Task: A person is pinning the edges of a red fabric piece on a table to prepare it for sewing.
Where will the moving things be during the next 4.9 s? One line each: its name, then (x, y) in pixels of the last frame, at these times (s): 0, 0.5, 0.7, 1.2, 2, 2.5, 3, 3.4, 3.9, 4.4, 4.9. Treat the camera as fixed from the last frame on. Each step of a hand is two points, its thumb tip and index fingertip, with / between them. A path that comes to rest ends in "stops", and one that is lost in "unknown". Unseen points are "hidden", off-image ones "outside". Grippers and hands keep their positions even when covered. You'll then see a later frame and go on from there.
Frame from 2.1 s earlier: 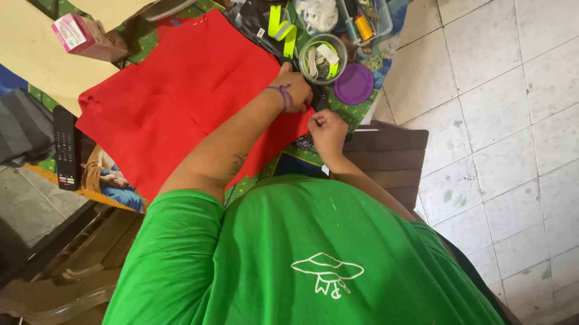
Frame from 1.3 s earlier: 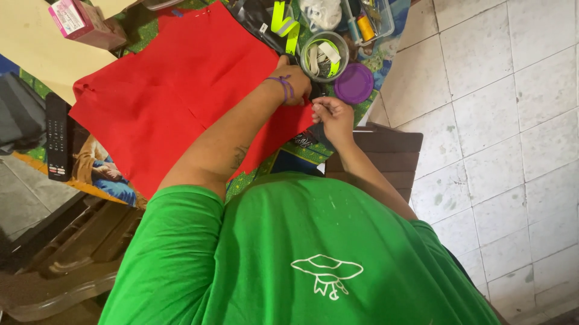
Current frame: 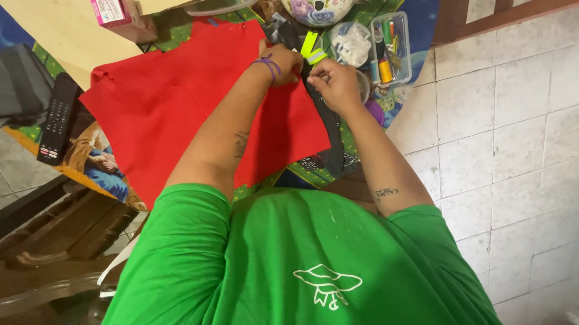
sewing pin: (308, 79) (301, 75) (298, 78) hidden hidden (297, 84) (294, 84) (296, 79) (296, 83) stops
right hand: (309, 76)/(312, 78) (303, 72)/(306, 73) (297, 75)/(300, 77) (299, 81)/(298, 79) (303, 88)/(305, 81) (300, 88)/(303, 86) (304, 89)/(304, 83) stops

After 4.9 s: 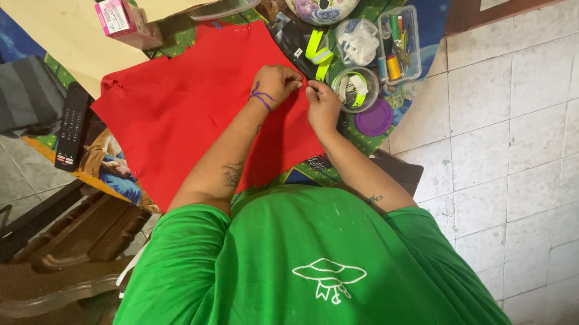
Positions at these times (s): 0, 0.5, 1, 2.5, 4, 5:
red fabric piece: (209, 113) (209, 113) (210, 114) (217, 126) (218, 133) (216, 132)
sewing pin: (302, 84) (302, 86) (302, 87) hidden (307, 96) (307, 96)
left hand: (300, 84)/(302, 79) (299, 84)/(300, 83) (300, 89)/(304, 85) (297, 112)/(309, 97) (325, 156)/(323, 158) (328, 155)/(327, 155)
right hand: (310, 88)/(308, 81) (307, 95)/(306, 89) (308, 96)/(307, 89) (352, 108)/(350, 105) (369, 89)/(365, 97) (347, 97)/(353, 97)

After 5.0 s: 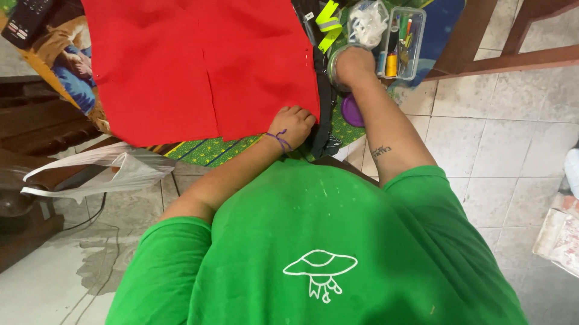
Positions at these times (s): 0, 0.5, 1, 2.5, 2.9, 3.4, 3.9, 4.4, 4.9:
left hand: (309, 123)/(308, 123) (309, 124)/(308, 124) (311, 122)/(313, 120) (300, 109)/(299, 98) (296, 105)/(293, 95) (301, 107)/(296, 94) stops
right hand: (343, 73)/(349, 76) (347, 77)/(349, 73) (344, 73)/(345, 74) (341, 76)/(346, 75) (351, 66)/(350, 71) (358, 74)/(346, 72) (346, 71)/(347, 77) (345, 72)/(346, 76) (345, 79)/(347, 82)

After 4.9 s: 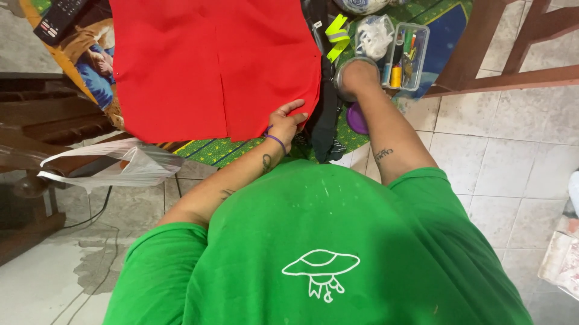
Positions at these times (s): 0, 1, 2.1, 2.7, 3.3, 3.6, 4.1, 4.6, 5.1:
sewing pin: hidden (352, 75) (358, 74) (310, 100) (311, 101) (311, 101) (311, 101) (313, 106) (321, 120)
left hand: (307, 114)/(303, 101) (307, 114)/(303, 100) (308, 115)/(304, 101) (309, 116)/(305, 102) (311, 115)/(305, 101) (311, 115)/(304, 100) (310, 114)/(305, 98) (309, 121)/(305, 102) (288, 134)/(287, 120)
right hand: (351, 88)/(353, 90) (350, 76)/(351, 77) (356, 71)/(366, 71) (313, 97)/(315, 103) (305, 109)/(311, 112) (306, 110)/(311, 114) (315, 100)/(310, 103) (319, 107)/(312, 105) (341, 124)/(337, 121)

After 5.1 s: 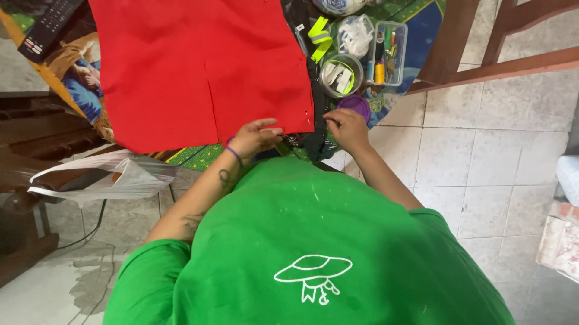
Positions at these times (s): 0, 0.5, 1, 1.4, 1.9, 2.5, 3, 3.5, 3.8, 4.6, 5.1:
red fabric piece: (204, 65) (204, 65) (204, 65) (204, 65) (204, 65) (211, 77) (211, 76) (210, 73) (215, 74) (207, 71) (206, 70)
sewing pin: hidden hidden hidden hidden hidden hidden (345, 73) (187, 97) (123, 119) (125, 118) (122, 123)
left hand: (278, 133)/(275, 120) (199, 148)/(196, 142) (193, 153)/(191, 149) (191, 160)/(187, 154) (171, 152)/(160, 146) (137, 133)/(118, 129) (130, 128)/(121, 129) (135, 134)/(124, 132) (137, 131)/(131, 131) (133, 128)/(126, 123) (137, 130)/(136, 123)
right hand: (328, 120)/(324, 117) (357, 80)/(352, 78) (337, 79)/(338, 84) (330, 70)/(336, 73) (329, 78)/(338, 74) (340, 84)/(347, 88) (343, 73)/(346, 74) (184, 95)/(186, 87) (120, 119)/(121, 112) (121, 113)/(121, 108) (121, 121)/(117, 110)

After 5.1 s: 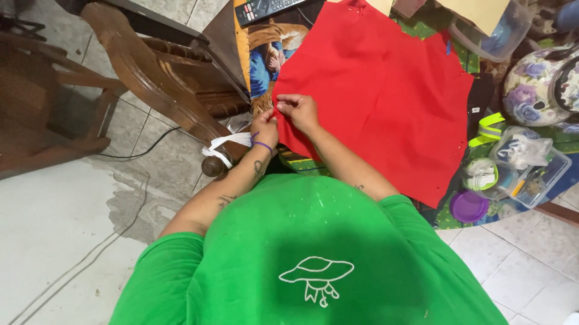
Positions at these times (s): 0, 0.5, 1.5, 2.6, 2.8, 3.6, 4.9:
red fabric piece: (373, 101) (376, 101) (378, 107) (379, 100) (379, 100) (379, 98) (392, 91)
left hand: (277, 116)/(279, 109) (277, 124)/(279, 107) (327, 55)/(308, 26) (351, 84)/(353, 68) (352, 100)/(354, 79) (354, 69)/(354, 62) (368, 28)/(364, 24)
right hand: (277, 106)/(278, 95) (279, 111)/(277, 104) (454, 126)/(469, 122) (383, 63)/(390, 59) (381, 60)/(383, 55) (384, 78)/(387, 65) (377, 29)/(377, 23)

